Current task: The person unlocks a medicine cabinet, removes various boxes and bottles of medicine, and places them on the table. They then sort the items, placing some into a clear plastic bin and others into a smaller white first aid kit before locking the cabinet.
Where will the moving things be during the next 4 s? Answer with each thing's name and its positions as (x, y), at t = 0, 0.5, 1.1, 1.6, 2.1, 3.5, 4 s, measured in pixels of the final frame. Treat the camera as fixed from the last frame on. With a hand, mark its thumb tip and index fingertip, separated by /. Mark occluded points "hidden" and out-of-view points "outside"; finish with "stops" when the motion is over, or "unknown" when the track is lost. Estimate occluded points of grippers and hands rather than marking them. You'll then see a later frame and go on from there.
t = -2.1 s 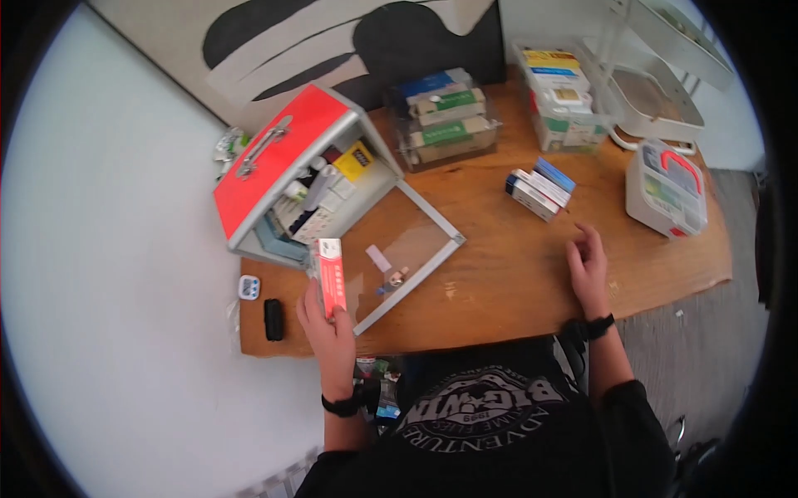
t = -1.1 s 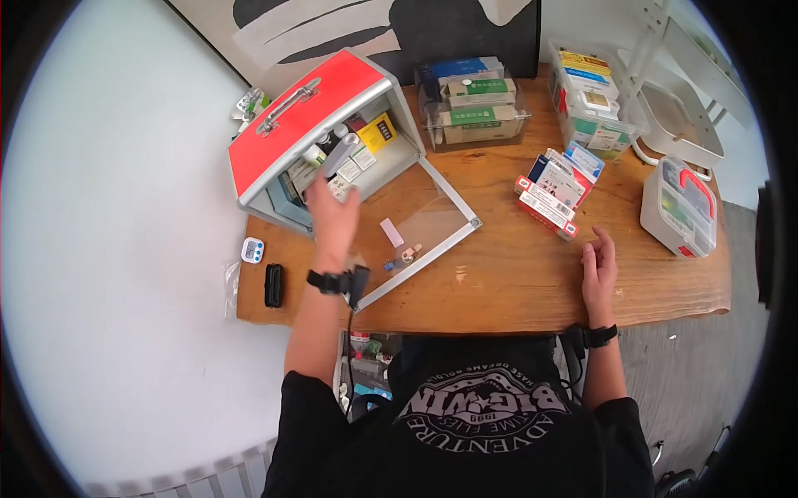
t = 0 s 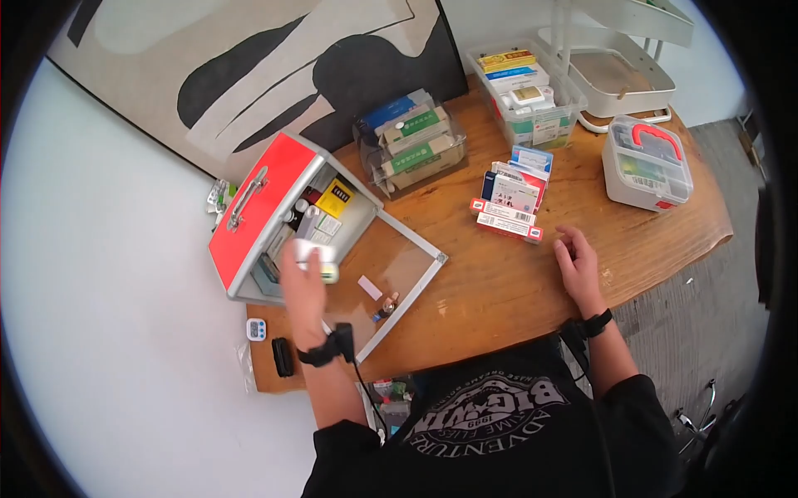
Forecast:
pair of small white pill bottles: (318, 260) (459, 174) (459, 187) stops
white thermometer with white medicine box: (315, 225) (315, 225) (315, 225) (314, 224) (322, 222) (427, 194) (427, 194)
bunch of cream boxes with blue vials: (280, 270) (280, 270) (280, 270) (280, 270) (280, 270) (280, 270) (297, 260)
left hand: (314, 250)/(294, 237) (470, 183)/(451, 165) (313, 233)/(295, 220) (312, 236)/(297, 227) (328, 227)/(309, 215) (349, 236)/(322, 219) (308, 265)/(283, 218)

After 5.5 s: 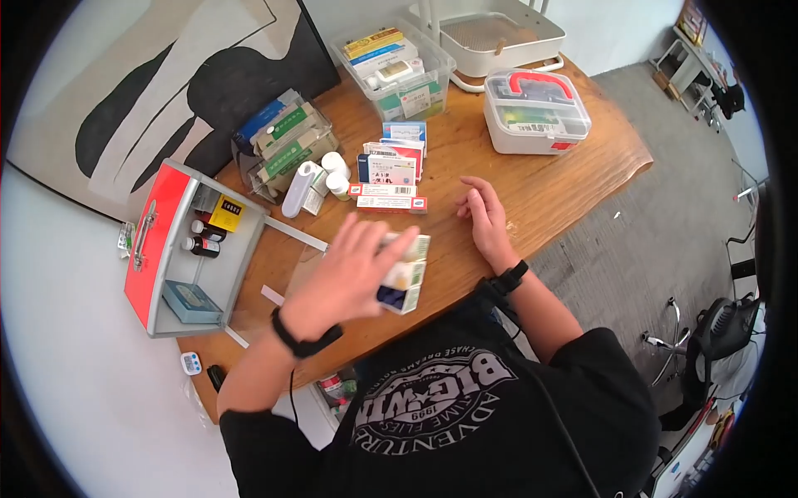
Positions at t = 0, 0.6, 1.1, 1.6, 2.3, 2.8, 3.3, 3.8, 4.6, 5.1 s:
bunch of cream boxes with blue vials: (401, 270) (447, 211) (436, 198) stops
flat light blue box: (191, 303) (191, 303) (193, 300) (196, 298) (349, 181) stops
pair of brown bottles with white caps: (204, 238) (204, 238) (204, 238) (204, 238) (204, 238) (204, 238) (209, 236) (214, 260) (370, 226) (376, 196)
left hand: (385, 302)/(414, 229) (435, 240)/(453, 181) (210, 285)/(187, 279) (193, 295)/(173, 285) (359, 220)/(353, 186) (311, 229)/(291, 205) (206, 230)/(192, 222) (211, 258)/(198, 248) (387, 245)/(358, 208) (393, 234)/(382, 233)
right hand: (469, 192)/(461, 180) (487, 190)/(482, 170) (490, 186)/(485, 166) (490, 187)/(485, 167) (477, 191)/(474, 171) (479, 189)/(473, 172) stops

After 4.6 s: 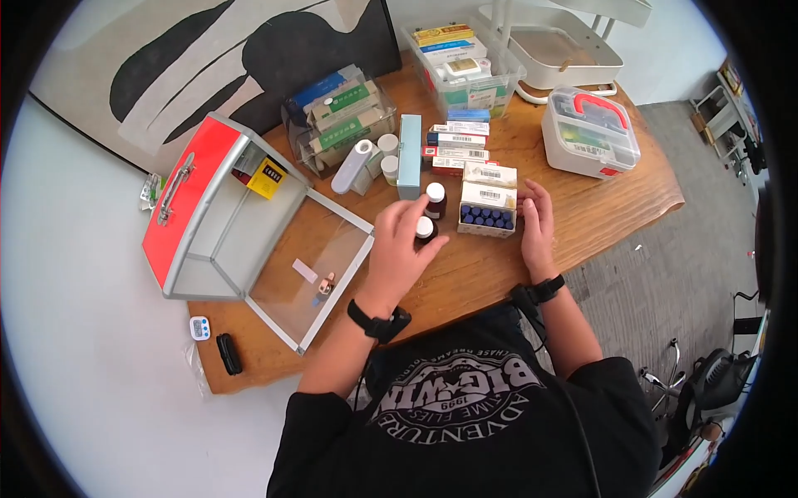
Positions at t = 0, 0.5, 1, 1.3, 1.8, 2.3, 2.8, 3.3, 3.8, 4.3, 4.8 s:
pair of brown bottles with white caps: (430, 215) (446, 186) stops
yellow and red medicine box: (263, 178) (263, 178) (262, 177) (266, 175) (259, 191) (263, 188) (270, 221) (338, 240) (417, 262) (411, 259) (420, 261)
stack of small clear plastic cases with stickers: hidden hidden hidden hidden hidden (245, 179) (240, 211) (403, 278) (559, 220) (541, 196) (542, 196)
left hand: (442, 237)/(424, 195) (443, 227)/(431, 224) (272, 180)/(230, 173) (269, 167)/(235, 163) (264, 186)/(242, 180) (265, 179)/(230, 184) (265, 223)/(228, 212) (426, 301)/(403, 259) (427, 290)/(386, 242) (432, 288)/(364, 244) (421, 289)/(366, 244)
right hand: (527, 200)/(525, 180) (528, 198)/(523, 183) (529, 197)/(524, 182) (528, 197)/(525, 181) (528, 197)/(523, 181) (527, 196)/(524, 181) (526, 198)/(523, 181) (404, 317)/(388, 266) (533, 232)/(566, 198) (523, 220)/(548, 178) (515, 275)/(525, 232)

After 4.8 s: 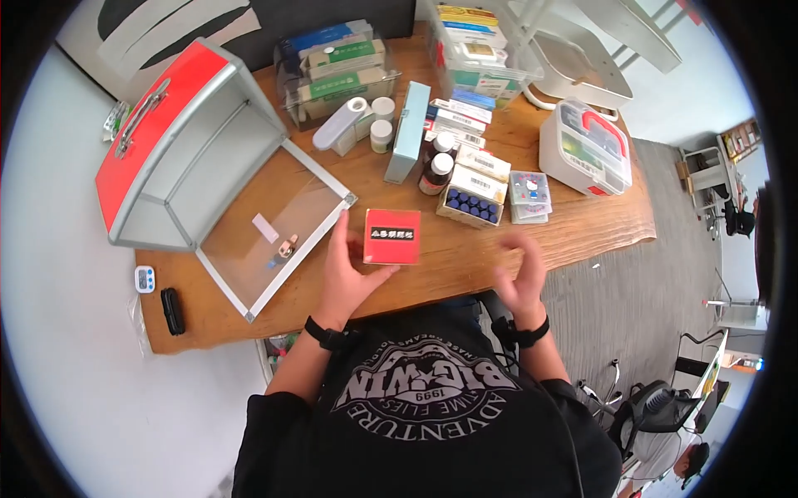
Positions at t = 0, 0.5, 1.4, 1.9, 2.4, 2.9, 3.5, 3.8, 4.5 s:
flat light blue box: (408, 132) (408, 132) (408, 132) (408, 132) (408, 132) (408, 132) (408, 132) (408, 132) (410, 113)
yellow and red medicine box: (391, 237) (407, 235) (407, 237) (408, 233) (407, 235) (409, 234) (404, 241) (407, 233) (410, 230)
left hand: (390, 267)/(340, 210) (400, 264)/(374, 209) (391, 240)/(369, 209) (389, 236)/(366, 203) (391, 239)/(368, 206) (396, 245)/(367, 206) (405, 268)/(371, 216) (407, 266)/(369, 213) (424, 153)/(404, 114)
right hand: (490, 270)/(511, 229) (410, 263)/(424, 207) (434, 244)/(430, 224) (437, 244)/(432, 223) (433, 241)/(430, 221) (436, 242)/(432, 224) (425, 258)/(425, 219) (420, 260)/(427, 217) (421, 256)/(433, 214)

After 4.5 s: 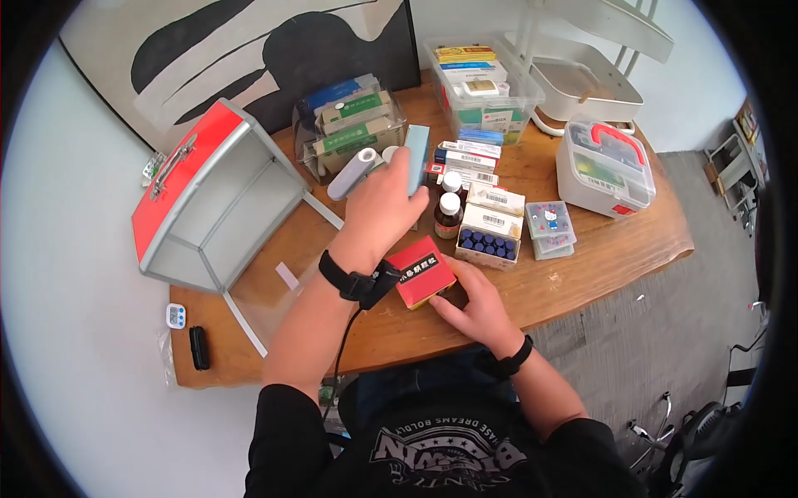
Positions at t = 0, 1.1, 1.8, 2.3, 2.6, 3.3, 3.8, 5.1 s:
bunch of cream boxes with blue vials: (491, 225) (491, 225) (491, 225) (491, 225) (491, 225) (486, 235) (472, 289) (410, 292)
flat light blue box: (415, 157) (251, 168) (254, 166) (251, 166) (248, 172) (235, 172) stops
yellow and red medicine box: (420, 273) (420, 272) (420, 272) (417, 273) (417, 272) (416, 277) (365, 302) (351, 318)
left hand: (428, 193)/(406, 158) (235, 179)/(222, 157) (238, 180)/(226, 151) (227, 180)/(231, 146) (236, 195)/(215, 163) (418, 306)/(405, 263) (375, 328)/(340, 288) (212, 311)/(213, 303)
right hand: (434, 299)/(444, 255) (432, 300)/(441, 259) (433, 299)/(442, 258) (434, 301)/(442, 257) (444, 316)/(457, 267) (495, 272)/(483, 203) (485, 327)/(463, 268) (406, 375)/(414, 255)

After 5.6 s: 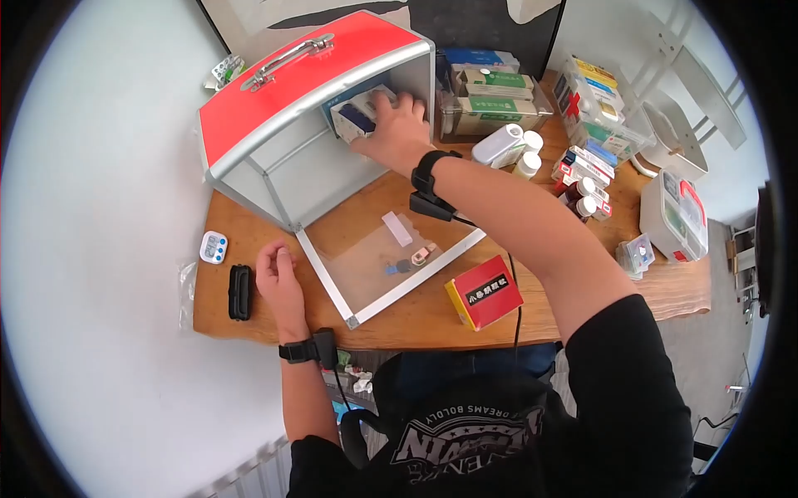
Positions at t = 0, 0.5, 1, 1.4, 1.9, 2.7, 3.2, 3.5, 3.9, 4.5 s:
yellow and red medicine box: (484, 293) (484, 293) (484, 293) (496, 295) (544, 259) (327, 151) (324, 134) (324, 135) (361, 134) (361, 134)
stack of small clear plastic cases with stickers: (635, 255) (635, 255) (635, 255) (635, 255) (636, 254) (598, 268) (597, 267) (596, 270) (530, 285) (518, 271)
left hand: (282, 249)/(283, 241) (275, 252)/(279, 244) (328, 249)/(337, 248) (500, 329)/(511, 272) (543, 288)/(560, 244) (321, 153)/(302, 119) (316, 149)/(317, 106) (317, 148)/(299, 111) (447, 224)/(449, 194) (522, 299)/(518, 249)
right hand: (358, 148)/(377, 99) (378, 196)/(394, 146) (558, 306)/(556, 294) (611, 279)/(627, 259) (619, 272)/(649, 244) (588, 292)/(609, 253) (587, 292)/(608, 252) (583, 295)/(606, 256) (528, 318)/(537, 269) (603, 229)/(628, 198)

